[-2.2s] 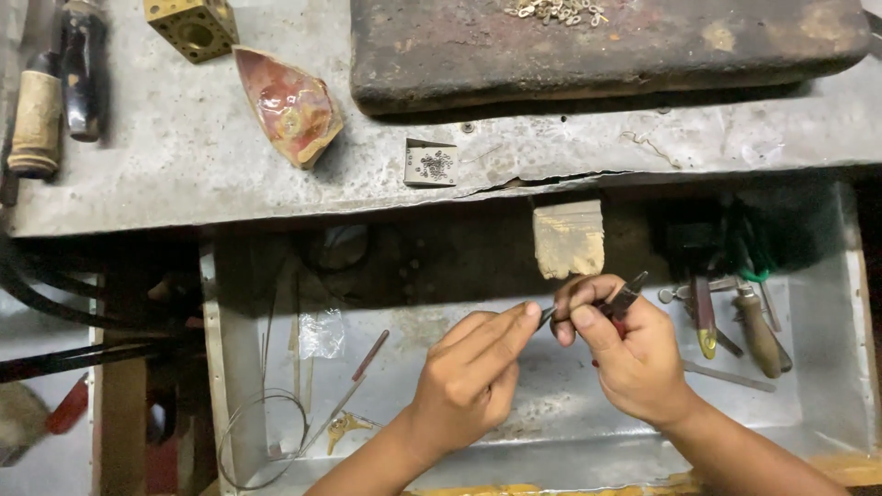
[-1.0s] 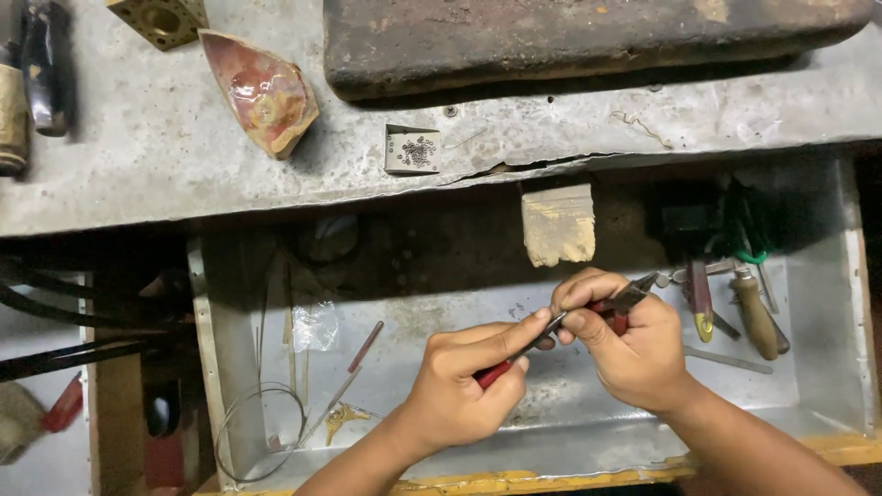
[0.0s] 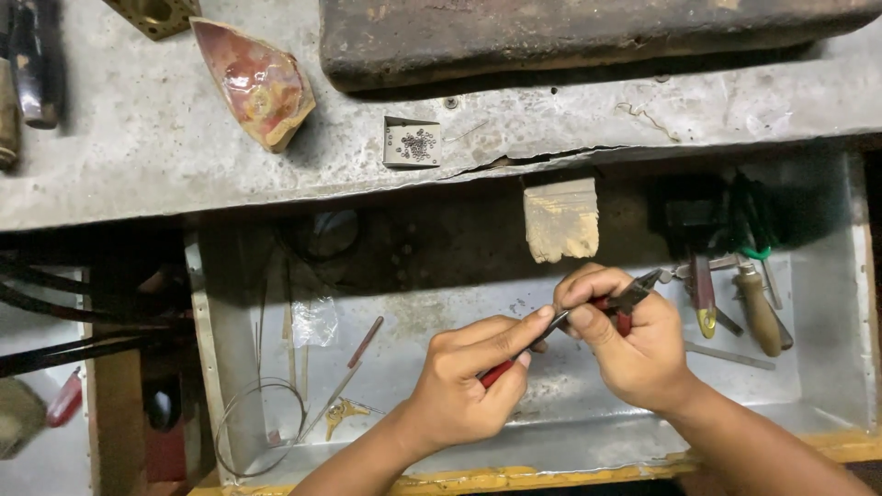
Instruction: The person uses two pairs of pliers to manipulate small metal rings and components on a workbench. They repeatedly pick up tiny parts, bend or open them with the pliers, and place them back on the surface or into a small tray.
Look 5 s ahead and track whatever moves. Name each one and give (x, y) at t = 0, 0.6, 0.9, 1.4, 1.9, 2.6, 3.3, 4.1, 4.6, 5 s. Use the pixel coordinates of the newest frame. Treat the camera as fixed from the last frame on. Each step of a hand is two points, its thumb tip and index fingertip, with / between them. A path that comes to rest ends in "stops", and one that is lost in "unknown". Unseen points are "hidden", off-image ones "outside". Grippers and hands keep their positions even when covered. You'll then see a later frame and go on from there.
red-handled flat-nose pliers: (513, 358) (554, 352) (559, 359) (551, 354) (526, 398) (521, 404) (523, 409) (515, 374) (459, 328) (441, 312)
red-handled round-nose pliers: (623, 302) (572, 343) (577, 353) (585, 341) (592, 348) (595, 359) (600, 369) (621, 319) (436, 135) (668, 320)
left hand: (522, 350)/(545, 312) (511, 359)/(543, 347) (519, 373)/(546, 357) (518, 361)/(546, 344) (546, 403)/(573, 358) (542, 417)/(577, 367) (541, 424)/(578, 372) (538, 378)/(565, 322) (477, 330)/(474, 261) (459, 321)/(444, 249)
right hand: (576, 311)/(571, 305) (601, 317)/(550, 298) (608, 323)/(558, 308) (575, 311)/(561, 300) (599, 309)/(562, 310) (592, 320)/(559, 322) (596, 326)/(565, 335) (585, 322)/(576, 320) (470, 138)/(445, 129) (582, 282)/(578, 274)

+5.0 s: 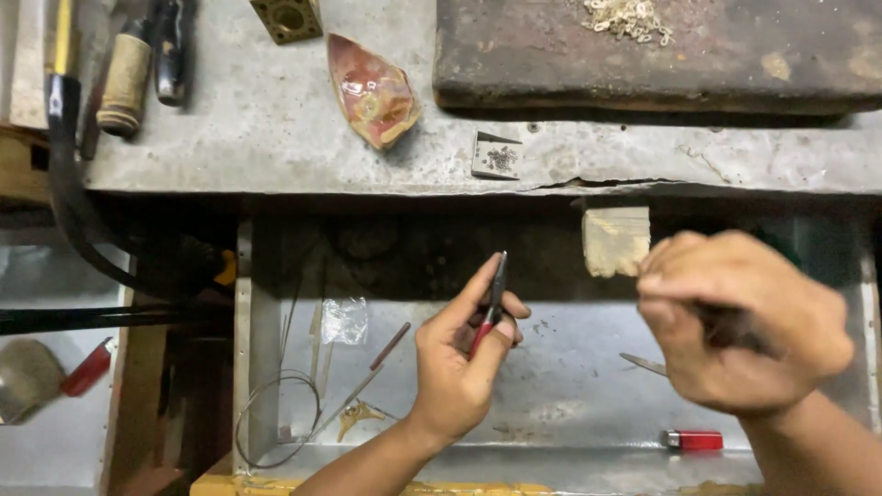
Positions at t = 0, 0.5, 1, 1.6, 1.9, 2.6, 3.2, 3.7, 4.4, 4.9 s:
red-handled flat-nose pliers: (491, 314) (495, 303) (513, 318) (598, 334) (595, 336) (553, 370) (596, 335) (602, 351) (566, 396) (568, 407)
red-handled round-nose pliers: (728, 325) (566, 310) (586, 310) (662, 323) (660, 322) (661, 321) (608, 335) (615, 348) (633, 356) (640, 365)
left hand: (507, 324)/(498, 257) (512, 313)/(499, 252) (522, 319)/(532, 269) (552, 345)/(588, 330) (550, 344)/(586, 329) (544, 361)/(592, 329) (541, 361)/(590, 333) (555, 356)/(598, 345) (569, 393)/(611, 360) (580, 416)/(621, 372)
right hand: (648, 288)/(643, 281) (574, 325)/(562, 304) (565, 312)/(566, 300) (616, 332)/(608, 333) (614, 332)/(608, 333) (619, 333)/(609, 315) (638, 329)/(598, 301) (643, 332)/(601, 307) (625, 318)/(612, 315) (633, 334)/(615, 319)

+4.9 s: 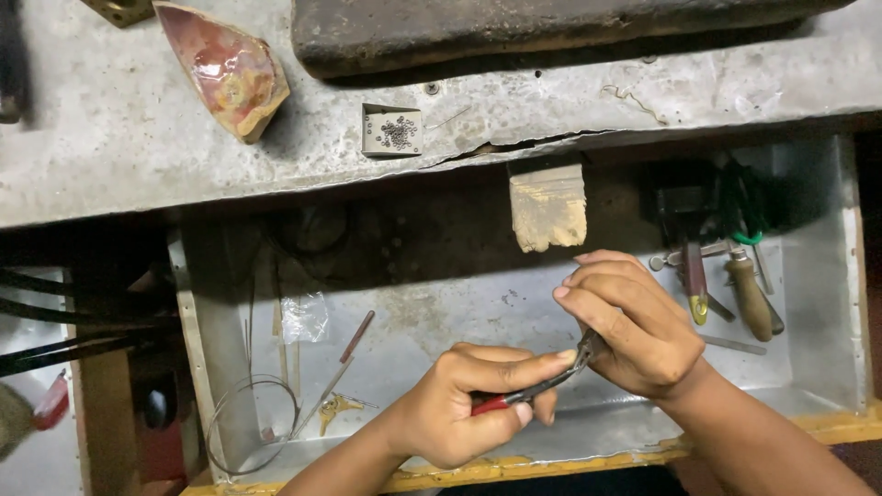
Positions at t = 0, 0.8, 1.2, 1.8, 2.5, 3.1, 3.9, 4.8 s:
red-handled flat-nose pliers: (515, 397) (511, 377) (471, 330) (444, 308) (432, 291) stops
red-handled round-nose pliers: (590, 343) (644, 345) (646, 265) (547, 147) (523, 304) (556, 276) (555, 276) (530, 289)
left hand: (533, 403)/(566, 356) (524, 376)/(555, 328) (478, 339)/(496, 272) (452, 319)/(452, 247) (448, 290)/(430, 235) stops
right hand: (581, 310)/(561, 295) (574, 339)/(570, 328) (570, 238)/(577, 239) (460, 126)/(481, 151) (538, 311)/(527, 293) (558, 288)/(547, 264) (556, 289)/(538, 267) (534, 297)/(540, 284)

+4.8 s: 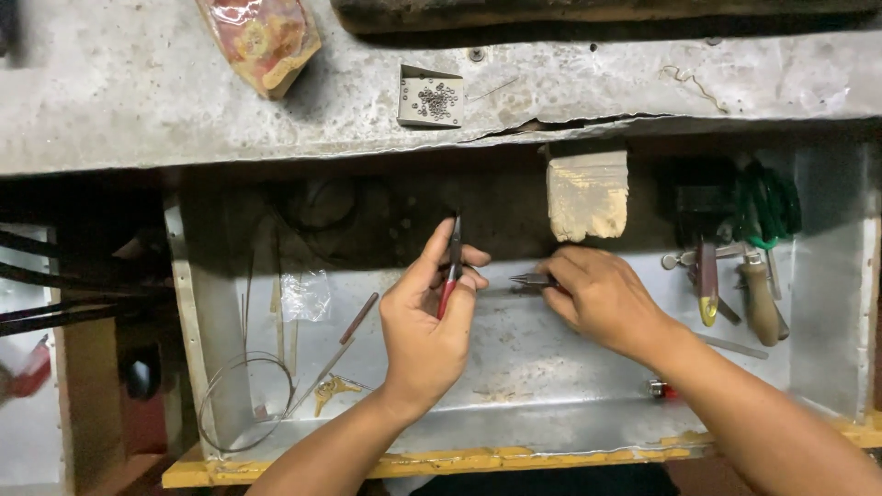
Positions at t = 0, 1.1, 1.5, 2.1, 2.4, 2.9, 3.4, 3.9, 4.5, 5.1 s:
red-handled round-nose pliers: (540, 281) (525, 311) (558, 275) (545, 273) (551, 272) (568, 270) (546, 299) (565, 277) (541, 281) (547, 276)
right hand: (544, 289)/(550, 276) (539, 312)/(543, 300) (563, 285)/(553, 269) (554, 281)/(554, 262) (549, 282)/(550, 266) (552, 283)/(554, 263) (556, 306)/(560, 294) (563, 285)/(556, 273) (545, 289)/(539, 271) (547, 287)/(549, 276)

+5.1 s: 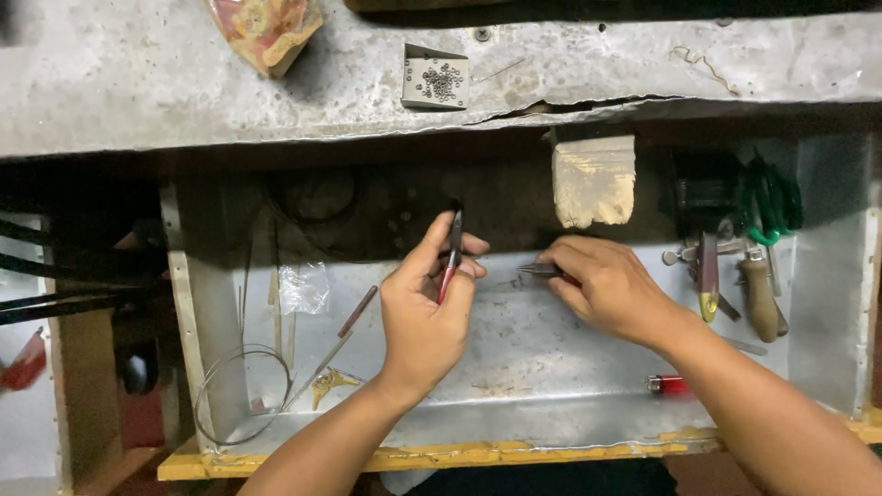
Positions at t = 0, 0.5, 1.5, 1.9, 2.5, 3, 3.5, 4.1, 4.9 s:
red-handled flat-nose pliers: (451, 265) (524, 323) (532, 338) (531, 341) (523, 338) (524, 340) (571, 302) (512, 322) (489, 290)
red-handled round-nose pliers: (547, 269) (636, 278) (649, 298) (646, 288) (598, 284) (600, 289) (594, 293) (589, 268) (565, 254)
left hand: (464, 269)/(451, 211) (515, 319)/(554, 278) (520, 326)/(570, 293) (526, 333)/(569, 296) (526, 336)/(563, 292) (527, 336)/(566, 293) (510, 324)/(562, 295) (510, 331)/(550, 272) (492, 308)/(504, 242)
right hand: (547, 280)/(550, 269) (595, 282)/(591, 284) (603, 294)/(597, 294) (604, 295)/(596, 297) (587, 268)/(580, 238) (586, 259)/(580, 242) (611, 279)/(570, 272) (629, 246)/(590, 238) (617, 250)/(572, 237)

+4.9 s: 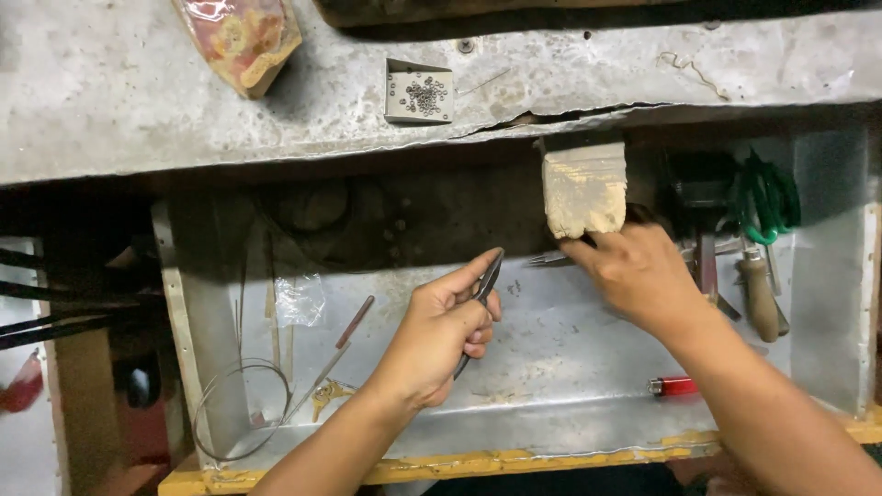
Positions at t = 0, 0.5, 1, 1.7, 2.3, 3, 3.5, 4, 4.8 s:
red-handled flat-nose pliers: (481, 299) (513, 326) (527, 350) (561, 327) (573, 335) (580, 353) (583, 354) (582, 347) (539, 398)
red-handled round-nose pliers: (560, 259) (611, 288) (648, 310) (659, 290) (641, 314) (603, 335) (604, 343) (604, 340) (615, 350)
left hand: (484, 317)/(496, 249) (514, 342)/(551, 280) (530, 358)/(575, 307) (545, 340)/(567, 322) (534, 346)/(563, 330) (539, 360)/(573, 344) (538, 362)/(575, 349) (536, 359)/(572, 346) (563, 407)/(595, 364)
right hand: (611, 253)/(566, 242) (563, 292)/(566, 277) (590, 315)/(590, 305) (600, 328)/(590, 320) (604, 312)/(597, 289) (641, 289)/(590, 282) (637, 303)/(589, 294) (638, 305)/(587, 289) (601, 310)/(572, 310)

